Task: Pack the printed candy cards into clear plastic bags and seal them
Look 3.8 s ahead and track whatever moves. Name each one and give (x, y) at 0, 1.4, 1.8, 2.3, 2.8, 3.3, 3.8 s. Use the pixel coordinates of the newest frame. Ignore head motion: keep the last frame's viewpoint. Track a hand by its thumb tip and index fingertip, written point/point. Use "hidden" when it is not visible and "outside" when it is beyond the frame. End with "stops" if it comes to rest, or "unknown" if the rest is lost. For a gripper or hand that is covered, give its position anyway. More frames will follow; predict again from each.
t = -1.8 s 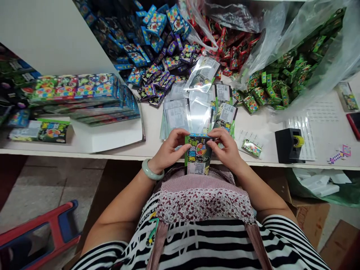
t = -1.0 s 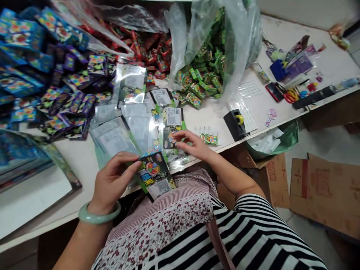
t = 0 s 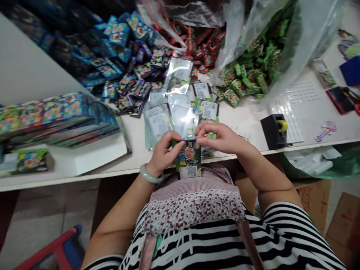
printed candy pack filled with colorful boxes: (190, 158) (175, 159) outside (2, 113) stops
printed candy card in clear bag: (209, 117) (209, 117) (209, 117) (207, 124) (217, 122) (184, 137) (168, 130)
left hand: (183, 143)/(180, 142) (164, 167)/(170, 156) (2, 112)/outside (94, 122)/(77, 105) (170, 141)/(162, 125) (176, 130)/(177, 133) (161, 133)/(164, 124)
right hand: (199, 139)/(203, 141) (172, 134)/(180, 135) (174, 133)/(181, 133) (213, 112)/(218, 103) (225, 104)/(228, 93) (196, 115)/(195, 104) (176, 126)/(175, 127)

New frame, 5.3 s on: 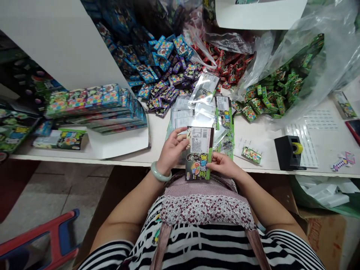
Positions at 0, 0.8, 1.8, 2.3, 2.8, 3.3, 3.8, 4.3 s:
printed candy card in clear bag: (199, 153) (204, 155) (200, 158) (198, 161) (201, 161) (203, 158) (204, 158) (201, 161)
left hand: (189, 141)/(187, 130) (195, 149)/(193, 130) (196, 140)/(194, 139) (194, 149)/(192, 146) (196, 148)/(195, 146) (195, 144)/(193, 142) (195, 143)/(193, 141) (198, 144)/(197, 144)
right hand: (205, 165)/(207, 161) (214, 144)/(213, 132) (205, 140)/(209, 140) (206, 148)/(207, 148) (209, 147)/(209, 147) (232, 139)/(228, 135) (254, 140)/(255, 142) (201, 142)/(205, 144)

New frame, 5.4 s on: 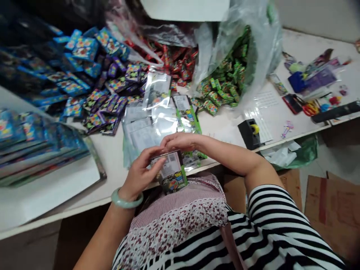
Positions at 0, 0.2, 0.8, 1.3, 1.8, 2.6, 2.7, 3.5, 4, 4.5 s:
printed candy card in clear bag: (171, 172) (155, 168) (146, 150) (150, 154) (145, 155) (145, 155) (145, 155) (146, 156) (143, 158) (148, 159)
small green candy box: hidden hidden (212, 108) (186, 133) (175, 149) (167, 153) (170, 154) (178, 135) (177, 144) (182, 144)
left hand: (163, 160)/(161, 151) (138, 154)/(130, 146) (127, 152)/(107, 146) (134, 157)/(119, 149) (171, 154)/(170, 147) (167, 158)/(167, 156) (168, 160)/(169, 157) (159, 168)/(151, 138) (158, 169)/(149, 139) (162, 168)/(151, 142)

